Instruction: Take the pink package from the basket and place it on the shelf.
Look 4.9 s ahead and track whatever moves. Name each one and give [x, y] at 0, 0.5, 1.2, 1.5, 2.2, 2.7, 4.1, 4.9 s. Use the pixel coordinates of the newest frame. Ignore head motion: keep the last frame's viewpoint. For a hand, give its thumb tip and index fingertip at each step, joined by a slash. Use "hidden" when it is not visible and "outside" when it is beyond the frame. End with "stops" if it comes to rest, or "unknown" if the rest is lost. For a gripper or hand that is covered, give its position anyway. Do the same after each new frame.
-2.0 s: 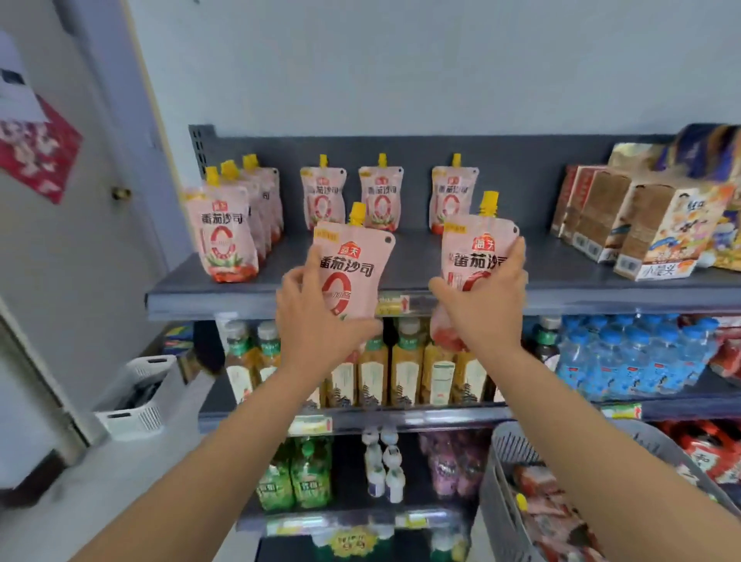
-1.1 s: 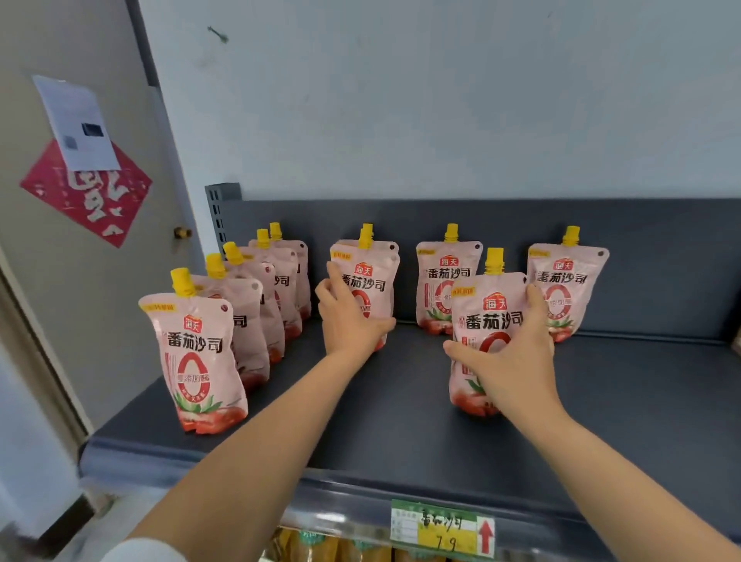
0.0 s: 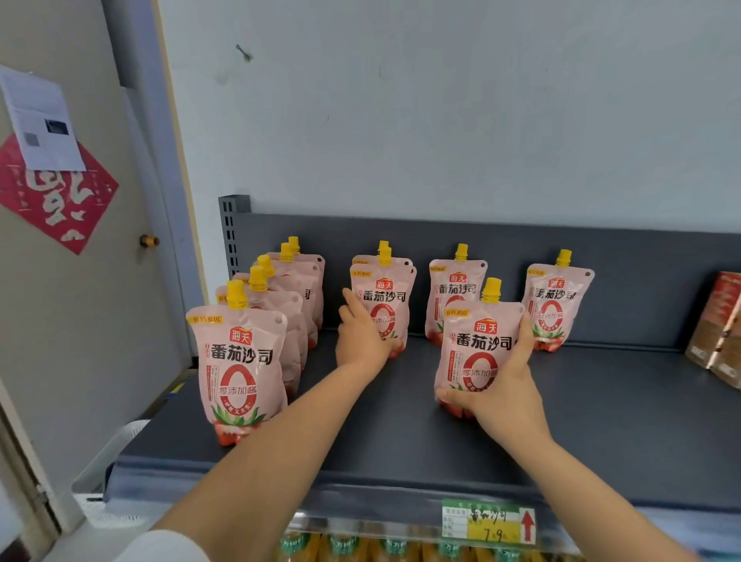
pink ketchup pouch with yellow cap: [382, 306] [358, 301] [358, 301] [358, 301] hidden hidden hidden hidden
pink ketchup pouch with yellow cap: [477, 353] [407, 324] [383, 325] [387, 303] stops
left hand: [401, 339]/[343, 287] [380, 374]/[366, 317] [379, 390]/[357, 318] [396, 391]/[351, 311] outside outside outside outside
right hand: [439, 393]/[525, 312] [373, 357]/[447, 287] [351, 361]/[422, 288] [440, 370]/[488, 309] outside outside outside outside

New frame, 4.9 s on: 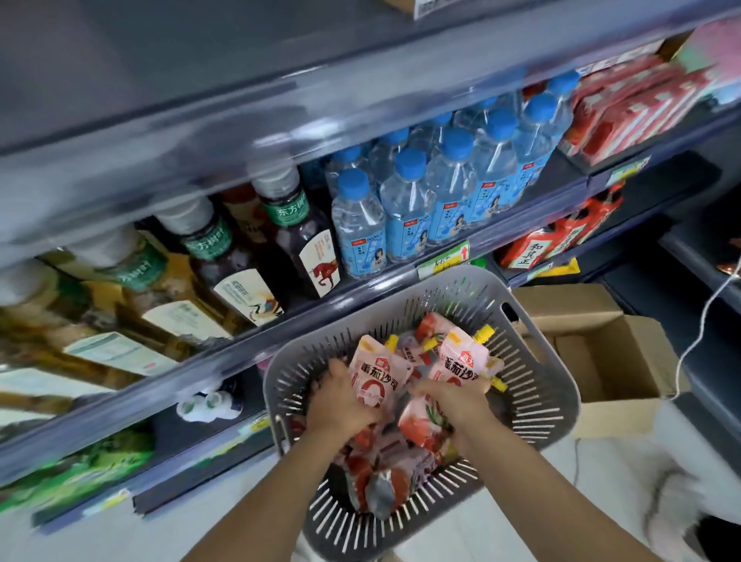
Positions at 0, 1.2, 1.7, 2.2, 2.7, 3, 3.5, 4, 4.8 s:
pink ketchup pouch with yellow cap: [374, 385] [342, 430] hidden hidden hidden hidden hidden hidden hidden
left hand: [393, 410]/[350, 378] [381, 454]/[340, 364] unknown
right hand: [402, 388]/[461, 380] [392, 382]/[485, 348] unknown

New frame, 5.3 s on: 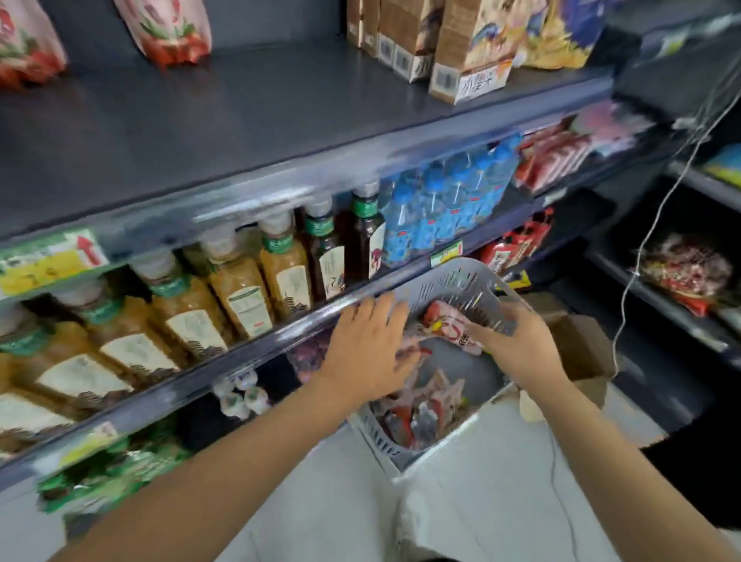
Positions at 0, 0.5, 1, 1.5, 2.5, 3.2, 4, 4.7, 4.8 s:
pink ketchup pouch with yellow cap: hidden [420, 331] [415, 334] [405, 363] [408, 355] [423, 329] outside outside outside
pink ketchup pouch with yellow cap: [452, 327] [461, 322] [460, 328] [461, 327] [445, 352] [466, 326] [266, 213] outside [189, 0]
left hand: [416, 350]/[398, 306] [414, 345]/[405, 318] [410, 332]/[404, 332] [395, 355]/[388, 356] [431, 369]/[385, 343] [445, 352]/[399, 312] [130, 401]/outside [82, 14]/outside [77, 1]/outside
right hand: [464, 324]/[490, 309] [459, 333]/[474, 342] [453, 312]/[444, 330] [457, 306]/[453, 311] [426, 356]/[464, 341] [442, 325]/[489, 312] [169, 242]/[316, 145] [119, 2]/outside [126, 11]/outside

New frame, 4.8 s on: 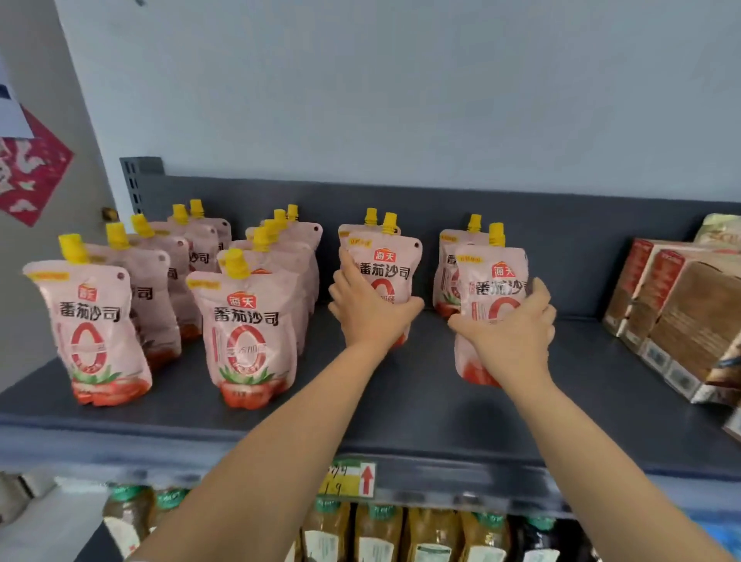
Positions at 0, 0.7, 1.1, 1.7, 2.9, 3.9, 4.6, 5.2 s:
pink ketchup pouch with yellow cap: [383, 284] [376, 277] [377, 276] [384, 279] [366, 239] [366, 239] [366, 239] hidden
pink ketchup pouch with yellow cap: [491, 311] [476, 326] [477, 328] [479, 330] [420, 308] [383, 292] stops
left hand: [420, 296]/[342, 246] [406, 284]/[335, 245] [409, 286]/[338, 244] [415, 291]/[353, 258] [415, 353]/[383, 288] [380, 341]/[341, 259] [412, 348]/[361, 289] outside
right hand: [450, 315]/[533, 277] [437, 338]/[501, 304] [427, 347]/[504, 304] [427, 355]/[503, 309] [386, 326]/[437, 296] [361, 304]/[409, 285] [416, 324]/[467, 296] outside

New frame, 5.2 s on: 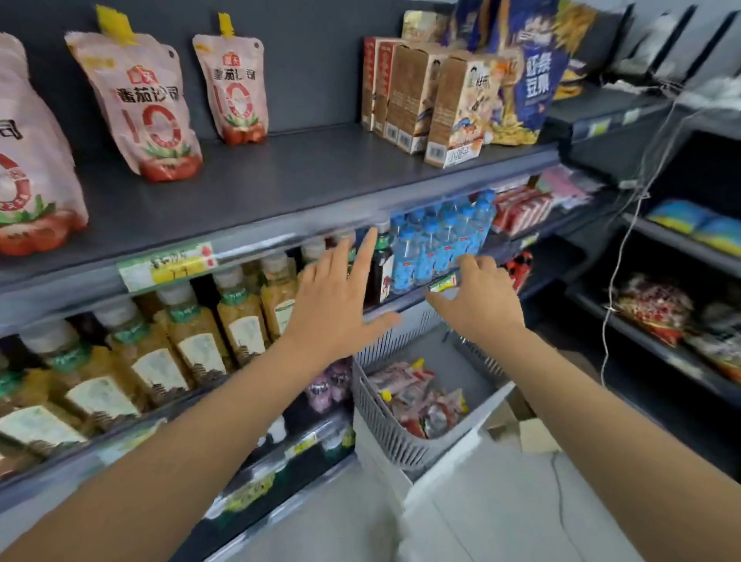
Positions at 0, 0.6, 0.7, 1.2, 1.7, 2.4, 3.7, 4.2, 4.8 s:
pink ketchup pouch with yellow cap: hidden hidden hidden hidden [446, 393] [435, 371] [425, 368] [436, 358] [389, 308]
pink ketchup pouch with yellow cap: hidden [449, 401] [449, 401] [439, 421] [456, 357] [463, 355] [452, 376] [466, 331] [469, 254]
left hand: [399, 313]/[368, 229] [426, 365]/[409, 327] [424, 370]/[406, 333] [412, 379]/[401, 347] [440, 429]/[429, 391] [442, 404]/[410, 369] [425, 413]/[401, 361] [440, 396]/[403, 354] [406, 350]/[342, 283]
right hand: [430, 291]/[458, 262] [446, 379]/[443, 384] [442, 385]/[440, 381] [423, 403]/[441, 425] [431, 349]/[455, 366] [445, 360]/[479, 349] [432, 381]/[467, 382] [445, 345]/[480, 333] [423, 272]/[477, 240]

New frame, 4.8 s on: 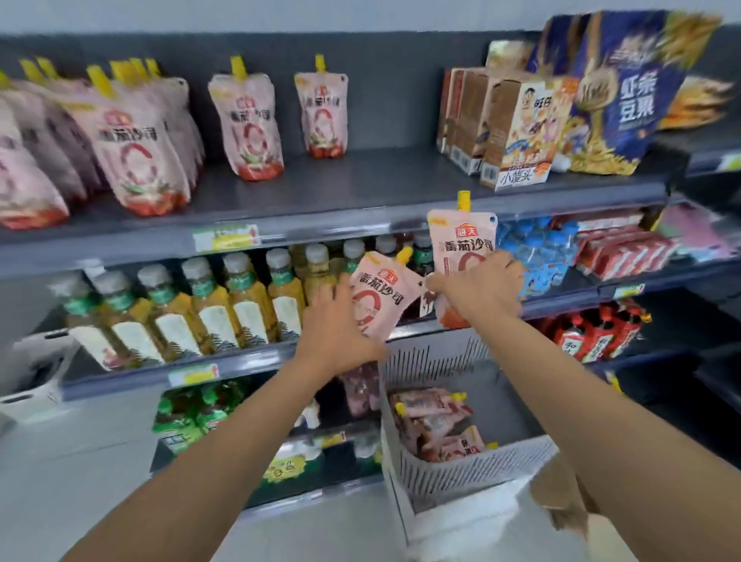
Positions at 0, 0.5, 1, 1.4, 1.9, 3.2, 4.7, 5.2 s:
pink ketchup pouch with yellow cap: [376, 301] [236, 133] [248, 126] [247, 131] [245, 130] [248, 91] hidden hidden
pink ketchup pouch with yellow cap: [462, 262] [368, 170] [326, 123] [320, 135] [308, 143] [239, 144] hidden hidden
left hand: [392, 348]/[350, 275] [290, 179]/[199, 122] [282, 159]/[216, 115] [282, 154]/[217, 128] [280, 161]/[217, 131] [213, 161]/[226, 159] [433, 379]/[427, 353] [435, 387]/[429, 364]
right hand: [424, 276]/[498, 257] [323, 193]/[399, 151] [289, 140]/[347, 98] [286, 148]/[340, 113] [271, 161]/[330, 121] [217, 172]/[268, 125] [454, 399]/[458, 410] [433, 422]/[436, 458]

